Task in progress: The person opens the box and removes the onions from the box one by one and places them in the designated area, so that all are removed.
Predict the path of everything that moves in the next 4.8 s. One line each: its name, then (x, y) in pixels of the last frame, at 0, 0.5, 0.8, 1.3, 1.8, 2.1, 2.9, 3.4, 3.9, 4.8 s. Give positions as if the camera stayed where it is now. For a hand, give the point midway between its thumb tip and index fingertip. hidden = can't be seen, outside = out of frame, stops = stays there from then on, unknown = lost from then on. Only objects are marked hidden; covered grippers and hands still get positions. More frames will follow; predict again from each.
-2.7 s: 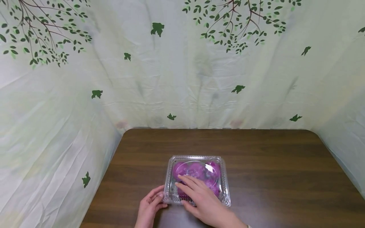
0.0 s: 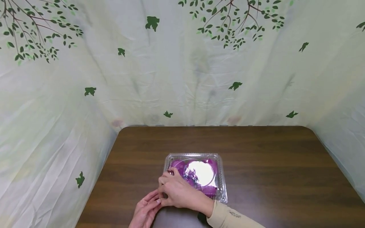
left hand: (155, 195) (154, 196) (154, 196) (154, 196) (155, 196) (155, 196) (156, 196) (156, 194) (163, 189) (167, 182)
right hand: (157, 201) (158, 201) (157, 200) (156, 195) (157, 196) (158, 195) (173, 193) (177, 194) (178, 194) (185, 193)

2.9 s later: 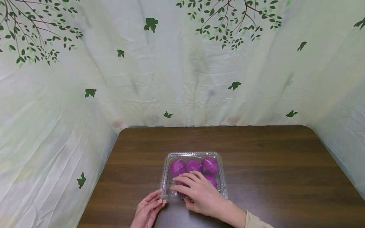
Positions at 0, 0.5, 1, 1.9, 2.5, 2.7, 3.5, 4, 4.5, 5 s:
left hand: (156, 196) (156, 194) (163, 189) (167, 182) stops
right hand: (173, 193) (177, 194) (178, 194) (184, 193) (196, 186) (198, 186) (206, 183) (210, 185) (213, 176) (218, 140)

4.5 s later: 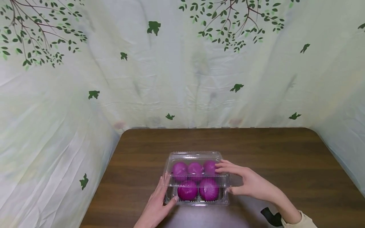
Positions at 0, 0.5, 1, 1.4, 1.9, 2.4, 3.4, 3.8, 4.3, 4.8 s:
clear plastic clamshell box: (196, 179) (196, 174) (196, 171) stops
right hand: (215, 179) (220, 142) (216, 142) (215, 148) (214, 151) (213, 155) (207, 171) stops

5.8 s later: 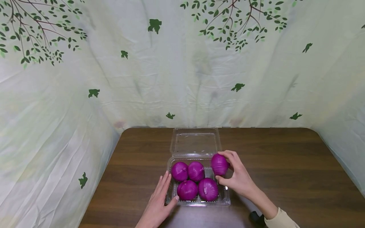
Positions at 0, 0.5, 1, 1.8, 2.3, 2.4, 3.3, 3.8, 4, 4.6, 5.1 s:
purple onion: (220, 164) (226, 167) (232, 170) (240, 167) (242, 166) stops
right hand: (212, 165) (217, 168) (223, 169) (232, 167) (234, 166) (234, 166) (237, 166) (231, 167) (226, 169) (212, 178) (202, 183)

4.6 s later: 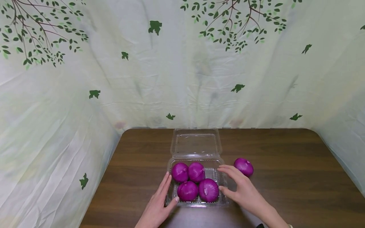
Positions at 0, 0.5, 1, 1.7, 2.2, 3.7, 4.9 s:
large purple onion: (209, 190) (209, 190) (208, 190) (208, 191) (207, 190) (212, 178) (226, 174)
right hand: (212, 179) (202, 184) (198, 187) (204, 190) (204, 189) (208, 179) (219, 174)

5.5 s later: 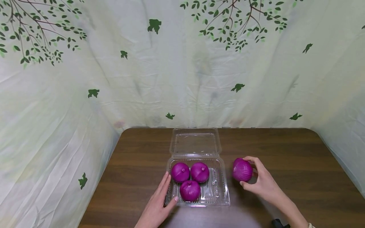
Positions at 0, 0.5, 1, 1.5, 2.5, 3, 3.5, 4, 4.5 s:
large purple onion: (243, 171) (254, 169) (264, 167) stops
right hand: (236, 171) (246, 169) (252, 167) (256, 168) (259, 168) (253, 167) (232, 171) (216, 175) (203, 174)

